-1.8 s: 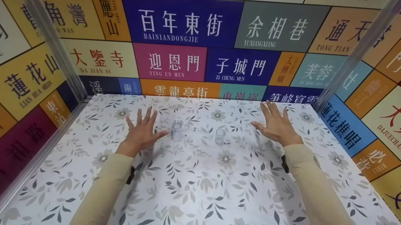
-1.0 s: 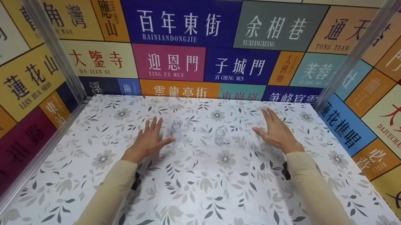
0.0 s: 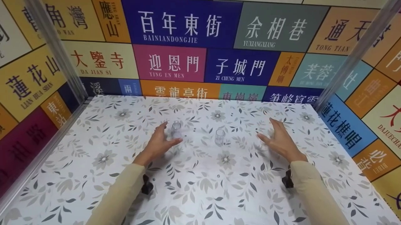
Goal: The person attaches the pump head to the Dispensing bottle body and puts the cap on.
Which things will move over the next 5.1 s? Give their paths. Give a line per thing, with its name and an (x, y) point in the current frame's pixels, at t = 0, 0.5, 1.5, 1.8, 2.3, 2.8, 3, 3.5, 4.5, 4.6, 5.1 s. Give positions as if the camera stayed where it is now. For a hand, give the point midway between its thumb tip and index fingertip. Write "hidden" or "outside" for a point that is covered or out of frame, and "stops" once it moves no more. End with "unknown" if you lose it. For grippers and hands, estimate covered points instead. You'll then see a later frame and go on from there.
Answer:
white pump head: hidden hidden (266, 137) (266, 137) (266, 137) (266, 137) (266, 136) (264, 133) (260, 126) (259, 125) (253, 121)
right hand: (268, 123) (267, 127) (266, 131) (266, 132) (266, 133) (267, 135) (266, 134) (266, 131) (263, 123) (262, 122) (256, 118)

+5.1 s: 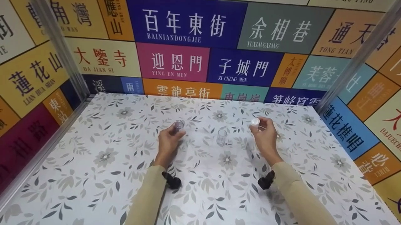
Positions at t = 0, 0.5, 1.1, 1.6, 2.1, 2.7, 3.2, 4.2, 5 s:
white pump head: (256, 122) (248, 117) (237, 112) (231, 112) (227, 111) (221, 110) (217, 108) (208, 108) (201, 109)
right hand: (258, 119) (251, 115) (240, 110) (235, 109) (230, 108) (225, 106) (219, 105) (210, 104) (205, 104)

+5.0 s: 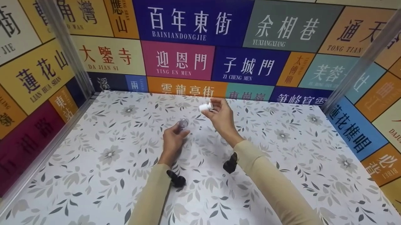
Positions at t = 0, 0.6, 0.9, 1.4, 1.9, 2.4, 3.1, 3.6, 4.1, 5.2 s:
white pump head: (206, 108) (199, 108) (197, 108) (193, 109) (187, 111) (185, 113) (183, 117) stops
right hand: (210, 103) (203, 104) (201, 105) (196, 106) (189, 108) (187, 111) (186, 114) stops

